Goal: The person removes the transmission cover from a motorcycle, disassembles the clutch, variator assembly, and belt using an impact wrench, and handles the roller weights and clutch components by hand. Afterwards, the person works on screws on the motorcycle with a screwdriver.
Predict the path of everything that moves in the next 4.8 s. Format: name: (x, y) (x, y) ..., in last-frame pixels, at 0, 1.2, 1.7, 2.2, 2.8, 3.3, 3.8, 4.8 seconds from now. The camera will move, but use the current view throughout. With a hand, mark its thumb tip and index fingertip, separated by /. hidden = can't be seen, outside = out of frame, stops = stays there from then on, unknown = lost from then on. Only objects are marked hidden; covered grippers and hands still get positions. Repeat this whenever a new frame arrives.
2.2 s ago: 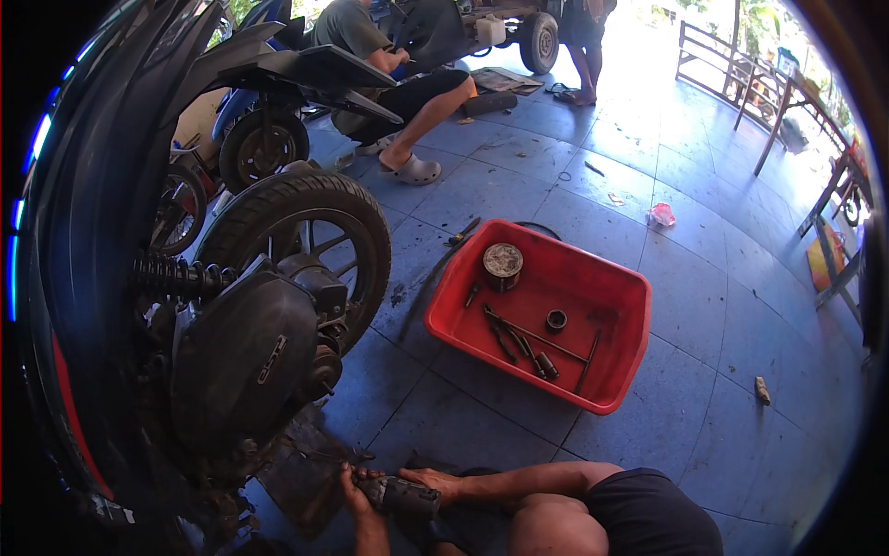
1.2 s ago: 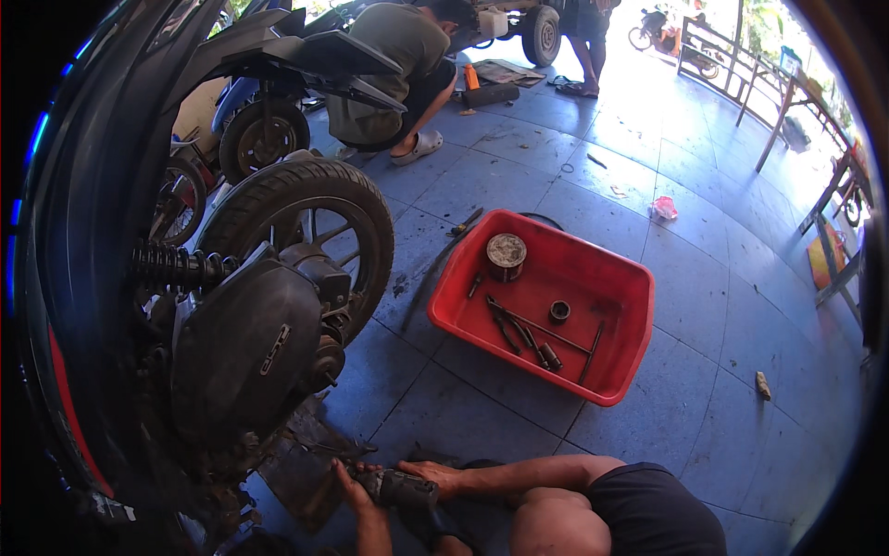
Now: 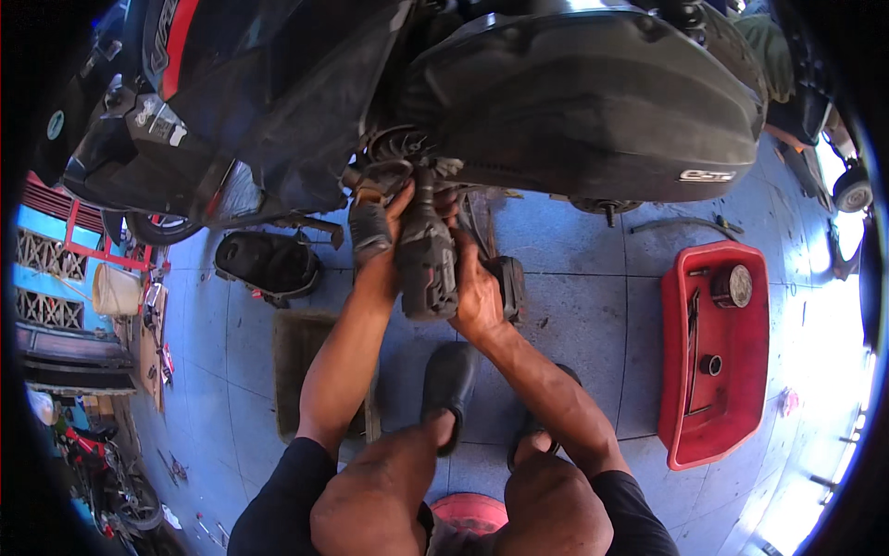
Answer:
cordless impact wrench: (428, 264) (402, 248) (423, 249) (441, 327) (601, 371) (626, 363) (626, 383) (626, 383)
steel wrench socket: (425, 181) (409, 181) (434, 177) (415, 239) (478, 325) (493, 342) (509, 359) hidden
left hand: (408, 181)/(441, 188) (389, 177)/(408, 174) (408, 168)/(427, 171) (410, 220)/(438, 225) (491, 306)/(498, 321) (334, 345)/(328, 356) (514, 380)/(510, 360) (425, 172)/(390, 156)
right hand: (443, 277)/(457, 229) (413, 259)/(441, 217) (434, 255)/(453, 211) (464, 327)/(467, 283) (602, 377)/(623, 357) (618, 377)/(651, 351) (564, 355)/(544, 353) (555, 324)/(560, 310)

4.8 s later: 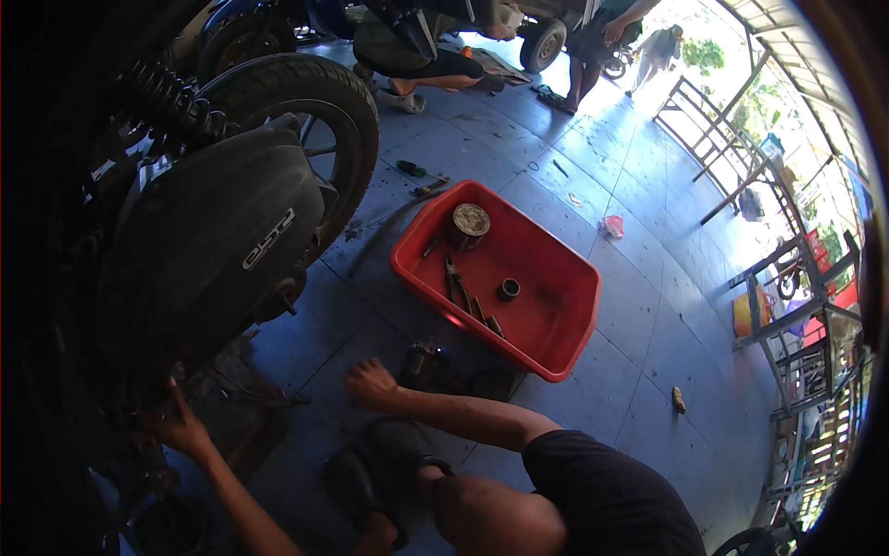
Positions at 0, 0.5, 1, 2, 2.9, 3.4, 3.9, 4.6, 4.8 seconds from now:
finned drive pulley face: hidden hidden hidden hidden (246, 488) outside outside stops
left hand: (165, 382)/(141, 388) (155, 402)/(136, 397) (158, 400)/(142, 393) (157, 397)/(132, 399) (238, 492)/(226, 483) outside (234, 541)/(224, 543) (170, 365)/(140, 373) (170, 370)/(143, 377)
right hand: (352, 393)/(346, 380) (189, 387)/(184, 377) (182, 383)/(179, 371) (183, 394)/(180, 380) (282, 466)/(272, 446) (368, 442)/(369, 434) (363, 347)/(369, 333) (278, 253)/(262, 274) (289, 266)/(277, 280)

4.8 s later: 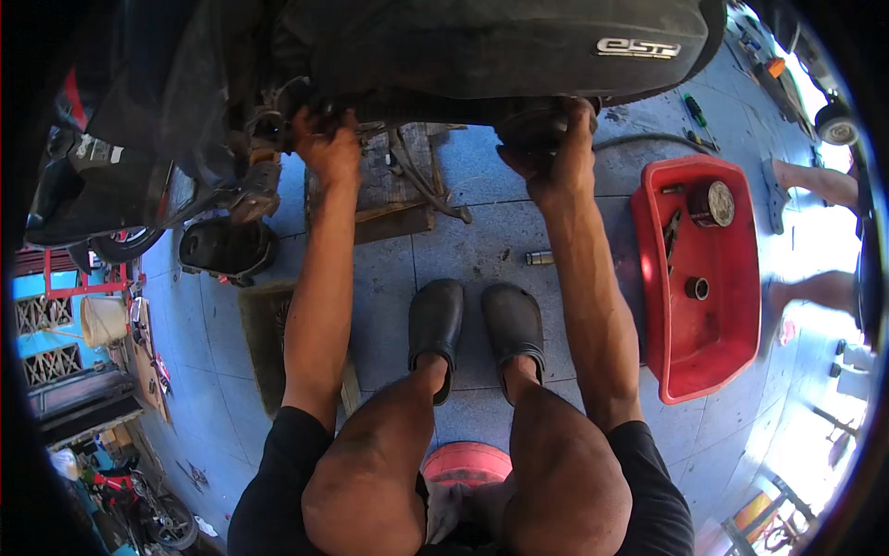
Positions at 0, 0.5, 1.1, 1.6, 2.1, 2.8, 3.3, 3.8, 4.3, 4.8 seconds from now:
black drive belt: (424, 110) (465, 217) (507, 202) (504, 211) stops
round clutch and pulley assembly: (539, 128) (554, 212) (545, 200) stops
variator roller housing: hidden hidden hidden hidden hidden hidden hidden hidden (310, 296) (351, 288)
metal variator ramp plate: hidden hidden hidden hidden hidden hidden hidden hidden (369, 269) (391, 273)
left hand: (351, 107)/(310, 99) (400, 266)/(392, 254) (466, 246)/(465, 242) (364, 98)/(332, 96) (353, 87)/(335, 86) (368, 86)/(336, 91) (345, 102)/(344, 99) (351, 125)/(354, 115) (347, 264)/(376, 260) (378, 268)/(390, 271)
right hand: (581, 99)/(545, 100) (572, 201)/(570, 198) (521, 207)/(569, 170) (391, 106)/(395, 87) (386, 81)/(378, 70) (392, 75)/(389, 62) (444, 79)/(441, 67) (444, 93)/(440, 81) (395, 280)/(376, 258) (403, 297)/(399, 256)

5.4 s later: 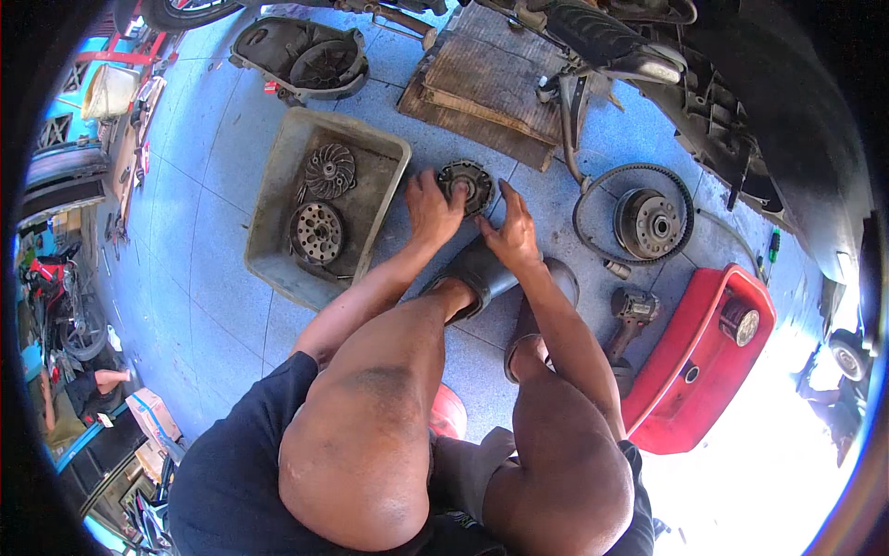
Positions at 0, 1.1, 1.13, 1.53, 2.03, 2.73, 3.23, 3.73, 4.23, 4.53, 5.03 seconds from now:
metal variator ramp plate: (464, 185) (467, 181) (465, 174) (458, 174) (490, 191) (510, 211) (512, 212) (529, 233) (534, 226) (529, 221) (538, 215)
small black slide piece: hidden hidden hidden (471, 137) (518, 155) (551, 189) (559, 193) (572, 216) (579, 216) (597, 218) (580, 219)
left hand: (462, 189)/(431, 168) (458, 206)/(478, 154) (459, 204)/(474, 147) (417, 197)/(485, 141) (438, 217)/(523, 152) (451, 185)/(527, 186) (453, 195)/(530, 187) (506, 283)/(553, 181) (507, 266)/(555, 173) (498, 262)/(553, 169) (502, 253)/(571, 175)
right hand: (483, 220)/(507, 181) (541, 256)/(574, 239) (541, 256)/(574, 239) (543, 255)/(576, 240) (560, 217)/(578, 193) (561, 208)/(560, 184) (554, 216)/(569, 188) (567, 237)/(579, 218) (577, 237)/(587, 222) (592, 240)/(607, 217) (583, 229)/(593, 209)

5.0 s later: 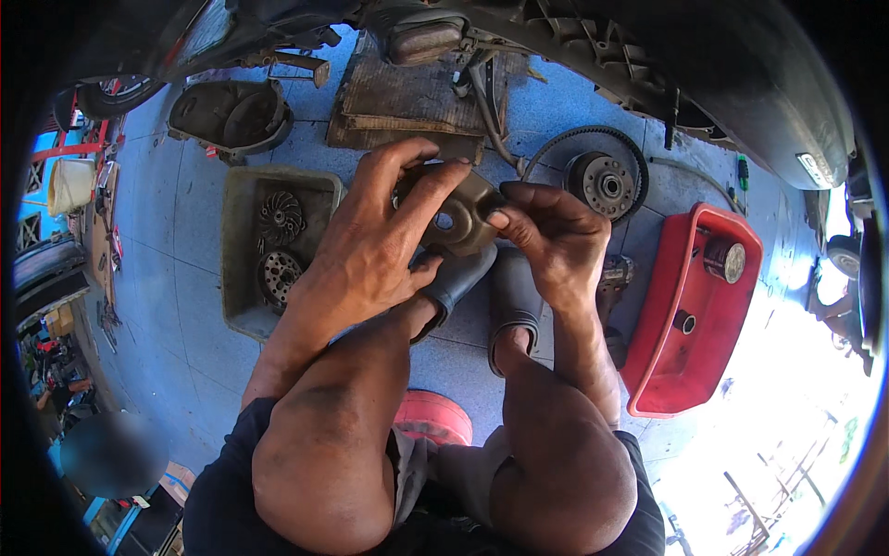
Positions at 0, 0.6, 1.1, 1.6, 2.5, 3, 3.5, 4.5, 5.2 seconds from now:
metal variator ramp plate: (449, 214) (463, 244) (462, 237) (459, 236) (482, 197) (467, 199) (472, 204) (467, 188) (406, 172)
small black slide piece: (495, 206) (498, 202) (491, 192) (501, 199) (530, 182) (516, 187) (519, 186) (509, 221) (540, 221)
left hand: (428, 259)/(462, 167) (411, 286)/(484, 181) (359, 244)/(471, 197) (375, 248)/(473, 192) (410, 159)/(504, 174) (405, 153)/(489, 162) (421, 156)/(496, 169) (496, 252)/(449, 127) (461, 220)/(405, 110)
right hand: (498, 215)/(507, 191) (512, 235)/(516, 195) (495, 221)/(513, 182) (492, 225)/(514, 185) (530, 201)/(548, 186) (508, 213)/(527, 182) (519, 203)/(537, 184) (521, 227)/(501, 229) (537, 215)/(527, 216)

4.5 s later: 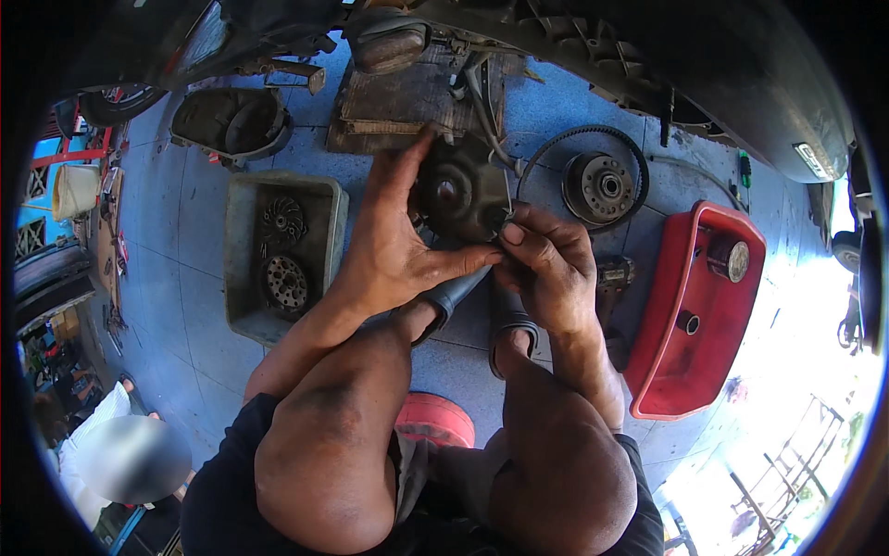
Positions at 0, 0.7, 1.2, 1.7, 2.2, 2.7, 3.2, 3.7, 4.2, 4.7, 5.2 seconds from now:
metal variator ramp plate: (457, 190) (395, 177) (402, 184) (405, 182) (379, 176) (391, 177) (406, 195) (438, 220) (445, 233) (439, 232) (433, 219)
small black slide piece: (500, 222) (531, 222) (515, 220) (468, 217) (505, 206) (500, 210) (494, 214) (487, 220) (496, 240) (487, 237) (485, 224)
left hand: (488, 254)/(438, 131) (452, 223)/(392, 115) (465, 228)/(384, 113) (357, 179)/(449, 143) (319, 151)/(420, 134) (331, 147)/(423, 133) (343, 151)/(444, 151) (446, 222)/(464, 202) (458, 233)/(471, 204) (471, 249)/(470, 223) (460, 224)/(456, 194)
right hand: (511, 229)/(492, 231) (528, 217)/(519, 217) (513, 234)/(521, 209) (486, 221)/(473, 223) (530, 206)/(511, 189) (554, 155)/(558, 151) (564, 173)/(550, 176) (518, 212)/(506, 220) (526, 221)/(512, 241) (495, 228)/(493, 250) (498, 230)/(493, 224)

